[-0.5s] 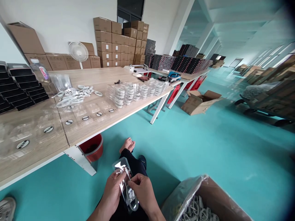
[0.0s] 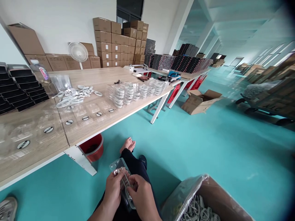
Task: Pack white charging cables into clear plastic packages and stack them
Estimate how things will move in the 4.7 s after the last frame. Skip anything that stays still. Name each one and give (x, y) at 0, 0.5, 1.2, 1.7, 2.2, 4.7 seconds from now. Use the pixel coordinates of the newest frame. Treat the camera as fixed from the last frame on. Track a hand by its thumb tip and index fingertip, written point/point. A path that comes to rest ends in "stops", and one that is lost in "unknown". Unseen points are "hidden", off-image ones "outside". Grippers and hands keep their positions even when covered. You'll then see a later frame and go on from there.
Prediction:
clear plastic package: (124, 181) (127, 183) (127, 190) (127, 188) (129, 182) hidden
coiled white charging cable: (127, 187) (130, 187) (129, 199) (129, 196) (130, 187) hidden
left hand: (126, 167)/(124, 170) (123, 167)/(121, 166) (129, 171)/(127, 175) (128, 168)/(125, 171) (130, 176)/(129, 165) (75, 83)/(71, 82)
right hand: (131, 189)/(128, 184) (136, 187)/(134, 179) (129, 187)/(129, 180) (127, 188)/(127, 186) (133, 192)/(133, 192) (136, 134)/(132, 138)

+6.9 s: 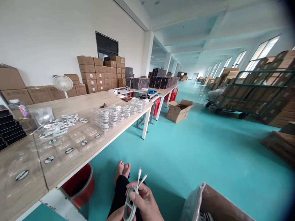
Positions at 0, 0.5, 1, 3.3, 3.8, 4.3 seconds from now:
clear plastic package: (21, 168) (21, 168) (21, 168) hidden (47, 154) (118, 187)
coiled white charging cable: (132, 198) (127, 196) (126, 200) hidden hidden (133, 181)
right hand: (131, 190)/(128, 187) (135, 180)/(126, 187) (124, 193)/(127, 208) unknown

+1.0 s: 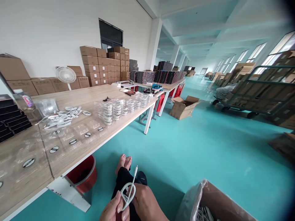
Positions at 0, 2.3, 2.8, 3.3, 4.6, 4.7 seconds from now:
clear plastic package: (28, 156) hidden (52, 145) (122, 181) (123, 215) (123, 209)
coiled white charging cable: (129, 193) hidden hidden (136, 175) (142, 190) (147, 191)
left hand: (117, 189)/(119, 209) (63, 137)/(69, 135) (62, 132)/(68, 136) (127, 192)/(126, 197) (119, 200)/(121, 183) (106, 194)/(114, 183)

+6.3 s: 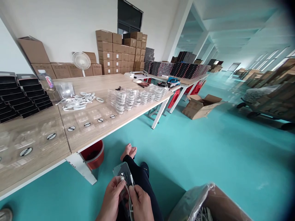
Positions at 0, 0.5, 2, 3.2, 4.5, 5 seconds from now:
clear plastic package: (125, 186) (126, 188) (124, 187) (122, 189) (128, 198) (129, 200)
coiled white charging cable: (130, 196) (128, 198) (128, 195) (127, 195) (129, 208) (128, 211)
left hand: (127, 178)/(124, 182) (129, 179)/(126, 185) (123, 175)/(124, 173) (121, 172)/(118, 174) (127, 180)/(127, 177) (130, 181)/(128, 179)
right hand: (128, 184)/(129, 197) (126, 189)/(129, 200) (131, 185)/(130, 185) (130, 203)/(133, 186) (130, 192)/(131, 190) (134, 182)/(136, 174)

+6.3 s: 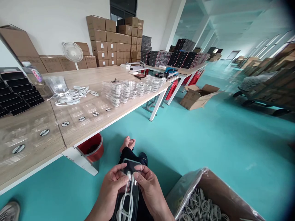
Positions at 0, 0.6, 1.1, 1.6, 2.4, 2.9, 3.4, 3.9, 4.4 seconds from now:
coiled white charging cable: (126, 201) (126, 201) (128, 201) (125, 206) (130, 204) (128, 207) (135, 205) (133, 205) (131, 197)
left hand: (131, 172)/(126, 165) (132, 177)/(130, 180) (132, 177)/(129, 178) (129, 187)/(127, 188) (132, 204)/(133, 196) (140, 205)/(134, 192) (138, 191)/(138, 174) (135, 192)/(136, 176) (133, 183)/(136, 168)
right hand: (135, 171)/(135, 168) (135, 170)/(135, 166) (134, 174)/(134, 161) (130, 181)/(127, 181) (139, 188)/(141, 192) (134, 201)/(130, 212) (137, 175)/(133, 172) (136, 175)/(133, 172) (138, 170)/(130, 166)

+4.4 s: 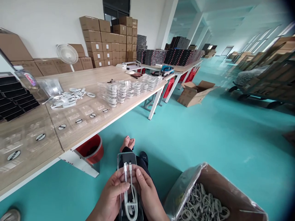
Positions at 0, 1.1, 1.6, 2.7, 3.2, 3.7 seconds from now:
clear plastic package: (129, 186) (129, 187) (129, 190) (119, 178) (118, 179) (118, 180)
coiled white charging cable: (130, 196) (129, 198) (129, 201) (120, 184) (119, 185) (118, 186)
left hand: (131, 182)/(134, 167) (126, 169)/(122, 177) (127, 172)/(121, 181) (120, 176)/(113, 158) (119, 174)/(113, 159) (119, 172)/(114, 160)
right hand: (136, 168)/(129, 166) (135, 174)/(138, 176) (136, 181)/(138, 183) (124, 195)/(123, 181) (120, 195)/(122, 184) (119, 197)/(122, 185)

